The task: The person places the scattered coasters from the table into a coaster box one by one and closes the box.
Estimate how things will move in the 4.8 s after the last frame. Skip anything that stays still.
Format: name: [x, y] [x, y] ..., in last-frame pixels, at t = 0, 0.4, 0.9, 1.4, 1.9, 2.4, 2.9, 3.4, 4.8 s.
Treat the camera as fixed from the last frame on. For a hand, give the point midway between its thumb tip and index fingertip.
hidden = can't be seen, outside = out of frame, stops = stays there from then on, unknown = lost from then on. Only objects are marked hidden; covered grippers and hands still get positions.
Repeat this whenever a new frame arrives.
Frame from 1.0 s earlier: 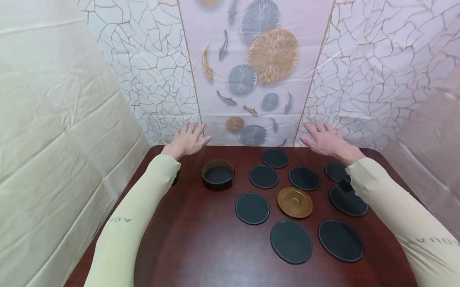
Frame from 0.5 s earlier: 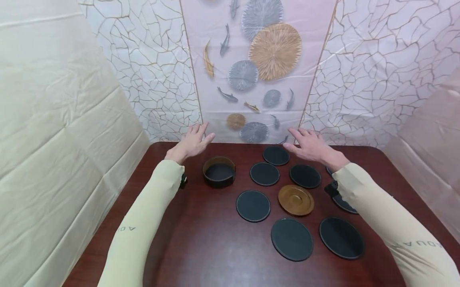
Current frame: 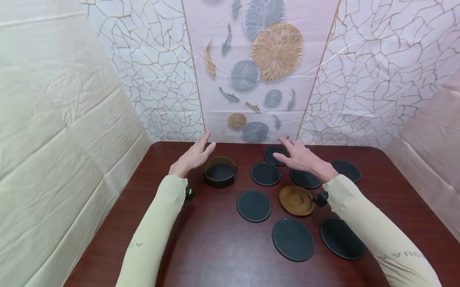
round black coaster: [254, 206] [254, 206] [254, 206] [254, 206] [254, 206] [252, 207] [252, 207] [251, 207] [234, 177]
left hand: [218, 137] [215, 144] [217, 150] [218, 156] [215, 164] stops
right hand: [280, 146] [274, 158] [265, 175] [261, 190] [256, 196] [257, 196] [254, 197] [255, 197] [250, 169]

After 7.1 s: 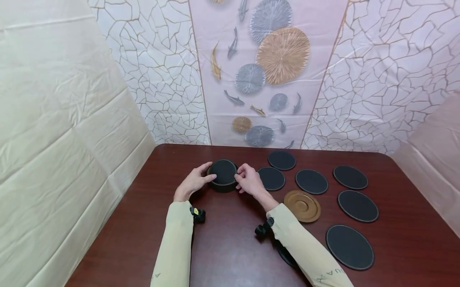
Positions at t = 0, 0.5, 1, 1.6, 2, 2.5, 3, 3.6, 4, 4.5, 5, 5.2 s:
round black coaster: [271, 179] [271, 179] [271, 179] [271, 179] [271, 179] [271, 179] [271, 179] [268, 178] [269, 177] [269, 174] [265, 166] [262, 163]
right hand: [240, 175] [243, 176] [252, 173] [270, 165] [279, 165] [284, 168] [282, 174] [283, 176] [283, 173] [281, 164] [278, 158] [276, 156]

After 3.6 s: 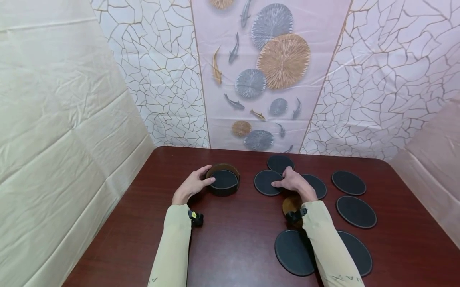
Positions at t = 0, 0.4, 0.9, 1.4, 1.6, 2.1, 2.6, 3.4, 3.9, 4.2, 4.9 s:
round black coaster: [269, 183] [269, 181] [269, 179] [265, 170] [262, 168] [251, 166] [242, 168] [230, 172] [226, 174] [223, 176] [224, 180]
right hand: [282, 180] [282, 177] [280, 168] [277, 162] [276, 160] [265, 160] [257, 162] [245, 168] [241, 172] [240, 176] [246, 172]

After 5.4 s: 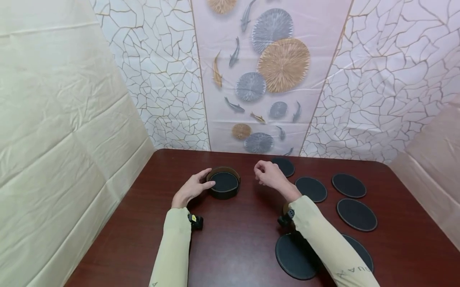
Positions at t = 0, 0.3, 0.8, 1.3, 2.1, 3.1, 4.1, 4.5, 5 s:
round black coaster: [283, 167] [283, 167] [283, 167] [283, 167] [283, 167] [277, 168] [273, 165] [272, 166] [269, 165]
right hand: [258, 170] [262, 169] [275, 165] [288, 165] [292, 170] [292, 166] [287, 160] [284, 159] [282, 160]

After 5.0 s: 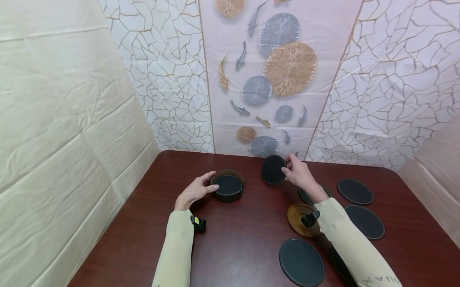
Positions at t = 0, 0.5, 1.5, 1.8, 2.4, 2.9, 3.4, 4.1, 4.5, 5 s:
round black coaster: [274, 169] [268, 168] [245, 173] [239, 174] [231, 178] [228, 179] [227, 180] [228, 184] stops
right hand: [287, 164] [280, 162] [259, 167] [253, 168] [245, 172] [242, 174] [241, 175] [249, 174] [263, 173] [278, 176]

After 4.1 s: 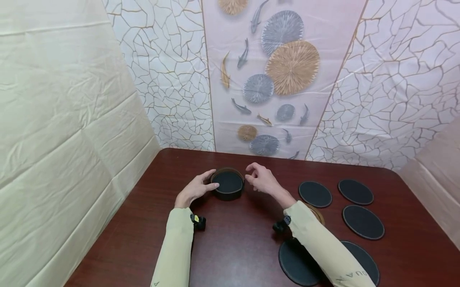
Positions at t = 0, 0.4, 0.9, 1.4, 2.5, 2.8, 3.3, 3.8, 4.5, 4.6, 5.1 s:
right hand: [250, 173] [264, 172] [279, 175] [292, 178] [318, 185] [320, 187] [323, 189] [324, 190] [324, 193] [324, 192] [329, 184]

